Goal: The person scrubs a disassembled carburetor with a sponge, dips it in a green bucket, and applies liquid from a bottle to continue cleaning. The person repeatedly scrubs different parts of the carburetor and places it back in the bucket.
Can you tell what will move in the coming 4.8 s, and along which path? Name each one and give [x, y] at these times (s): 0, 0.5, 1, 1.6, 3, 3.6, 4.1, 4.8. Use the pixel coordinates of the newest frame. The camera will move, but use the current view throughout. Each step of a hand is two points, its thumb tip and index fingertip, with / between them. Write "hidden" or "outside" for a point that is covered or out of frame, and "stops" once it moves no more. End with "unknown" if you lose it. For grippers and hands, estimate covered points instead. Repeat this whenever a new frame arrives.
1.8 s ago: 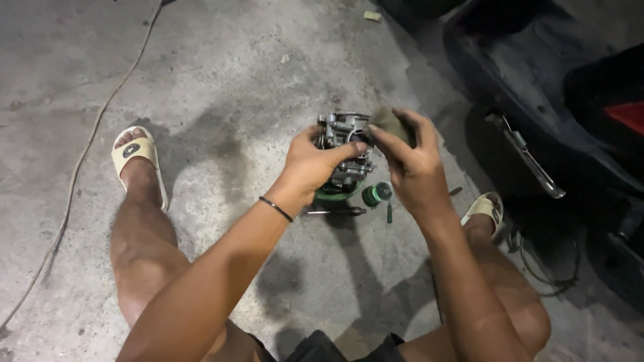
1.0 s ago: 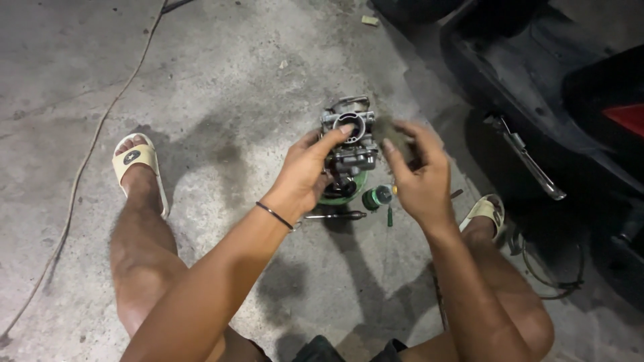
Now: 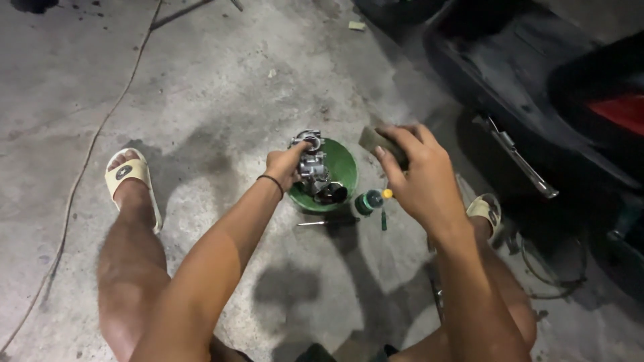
metal carburetor body: [310, 157] [316, 150] [315, 149] [324, 146] stops
dirty olive sponge: [380, 143] [363, 147] [346, 160] [340, 161] [357, 162] [342, 173] [341, 173] [346, 172]
dark metal part with round flange: [331, 192] [331, 192] [331, 192] [331, 192] [335, 173] [296, 169] [297, 176] [293, 174]
left hand: [312, 144]/[301, 156] [319, 133]/[302, 146] [319, 133]/[307, 145] [334, 139]/[313, 140] [334, 165]/[333, 160] [304, 167]/[300, 164] [300, 173]/[298, 170] [333, 193]/[338, 187]
right hand: [379, 145]/[379, 130] [364, 155]/[361, 136] [347, 163]/[348, 153] [348, 157]/[351, 150] [358, 162]/[372, 154] [346, 179]/[362, 169] [345, 179]/[363, 164] [352, 177]/[365, 170]

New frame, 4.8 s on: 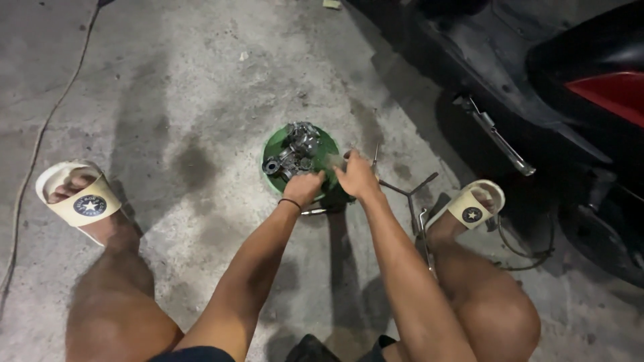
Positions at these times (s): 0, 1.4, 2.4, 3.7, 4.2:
dirty olive sponge: [330, 162] [322, 189] stops
round metal carburetor float bowl: hidden [285, 142] [325, 154] [318, 155] [319, 157]
left hand: [315, 183]/[320, 177] [293, 150]/[274, 135] [335, 161]/[312, 139] [327, 162]/[318, 139] [328, 166]/[318, 142]
right hand: [335, 167]/[347, 159] [367, 198]/[378, 179] [354, 194]/[369, 170] [336, 177]/[353, 181] [334, 181]/[353, 179]

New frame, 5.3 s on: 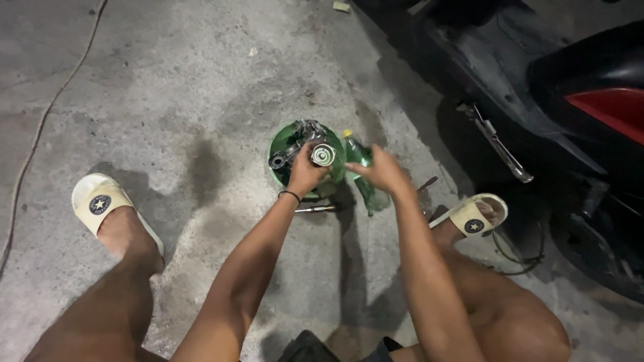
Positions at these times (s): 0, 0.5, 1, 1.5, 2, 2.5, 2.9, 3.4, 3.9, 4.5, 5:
dirty olive sponge: [326, 187] [326, 187] [326, 187] [334, 183] [320, 159] [321, 163] [324, 159] [330, 140] [314, 148] stops
green bottle with yellow cap: [360, 165] [378, 183] stops
round metal carburetor float bowl: [323, 155] [321, 159] [318, 158] [316, 157] [314, 160] [313, 163] [316, 157] [313, 158] stops
left hand: [331, 166]/[322, 143] [326, 171]/[317, 147] [326, 171]/[315, 147] [324, 168]/[313, 145] [319, 171]/[315, 147] [324, 178]/[322, 153] [326, 171]/[324, 146] [323, 171]/[312, 146] [323, 160]/[314, 147] [326, 165]/[318, 143] [318, 168]/[315, 144]
right hand: [346, 167]/[370, 152] [366, 192]/[382, 175] [347, 171]/[360, 150] [331, 188]/[338, 173] [318, 167]/[320, 152] [329, 175]/[317, 167] [327, 175]/[315, 160] [334, 146]/[332, 129] [316, 155]/[316, 142] [321, 157]/[326, 147] [323, 163]/[314, 153]

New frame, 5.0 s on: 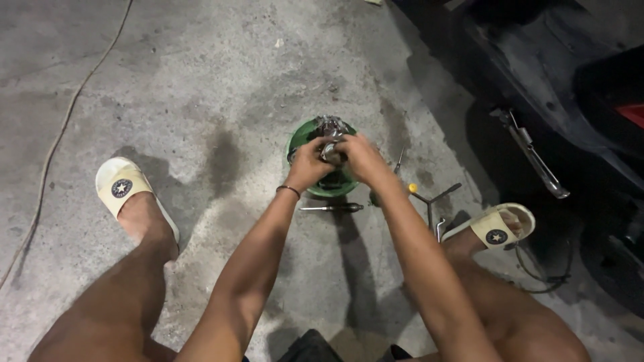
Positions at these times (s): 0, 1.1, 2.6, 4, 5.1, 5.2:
dirty olive sponge: [336, 149] [338, 146] [338, 139] [341, 139] stops
left hand: [337, 167]/[336, 142] [344, 159]/[338, 134] [343, 160]/[338, 134] [339, 146]/[337, 129] [339, 148]/[337, 122] [345, 148]/[337, 122]
right hand: [343, 162]/[334, 152] [341, 156]/[335, 144] [340, 149]/[336, 138] [337, 144]/[336, 131] [344, 130]/[348, 134] [354, 125]/[354, 127]

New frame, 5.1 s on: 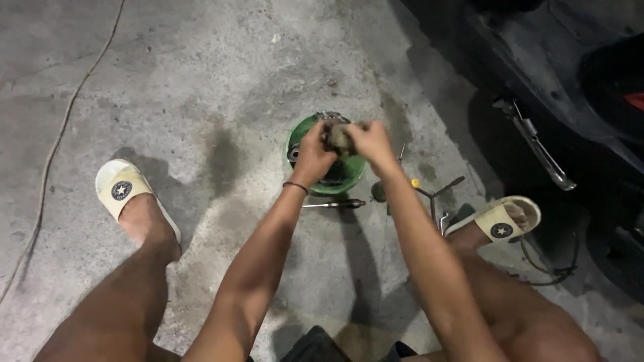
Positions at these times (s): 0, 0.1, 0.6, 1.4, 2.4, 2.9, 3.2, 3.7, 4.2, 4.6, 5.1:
dirty olive sponge: [340, 139] [342, 134] [351, 131] [343, 133] [367, 118] [350, 129] [362, 123] [363, 123] [358, 134] [347, 131] [351, 124]
round metal carburetor float bowl: [330, 139] [329, 138] [338, 138] [337, 140] [347, 136] [341, 139] [349, 139] [347, 135] [341, 132] [336, 136] [341, 134]
left hand: [337, 147]/[335, 120] [344, 146]/[335, 120] [351, 151]/[344, 126] [350, 151]/[347, 130] [358, 149]/[350, 126] [358, 152]/[351, 133] [357, 153]/[352, 127] [360, 148]/[352, 123] [354, 145]/[341, 120] [351, 143]/[342, 123] [356, 141]/[345, 119]
right hand: [343, 128]/[346, 132] [352, 123]/[352, 126] [352, 134]/[351, 129] [344, 140]/[337, 126] [364, 120]/[367, 108] [346, 132]/[345, 120] [358, 127]/[361, 117] [361, 125]/[362, 115] [353, 142]/[355, 131] [340, 137]/[343, 124] [347, 129]/[352, 118]

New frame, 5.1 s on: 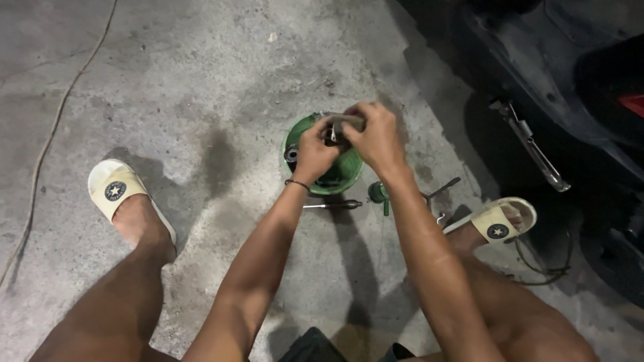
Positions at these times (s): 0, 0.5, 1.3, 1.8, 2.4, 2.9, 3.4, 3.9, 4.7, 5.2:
dirty olive sponge: [348, 122] [367, 119] [354, 128] [359, 127] stops
round metal carburetor float bowl: [338, 132] [344, 129] [342, 130] [348, 134] [348, 132] stops
right hand: [344, 127]/[349, 116] [360, 123]/[364, 111] [356, 136]/[357, 121] [362, 132]/[361, 123] [356, 126]/[356, 117] [357, 128]/[359, 118] [359, 128]/[359, 118] [356, 134]/[357, 118] [361, 118]/[356, 109] [357, 128]/[357, 112]

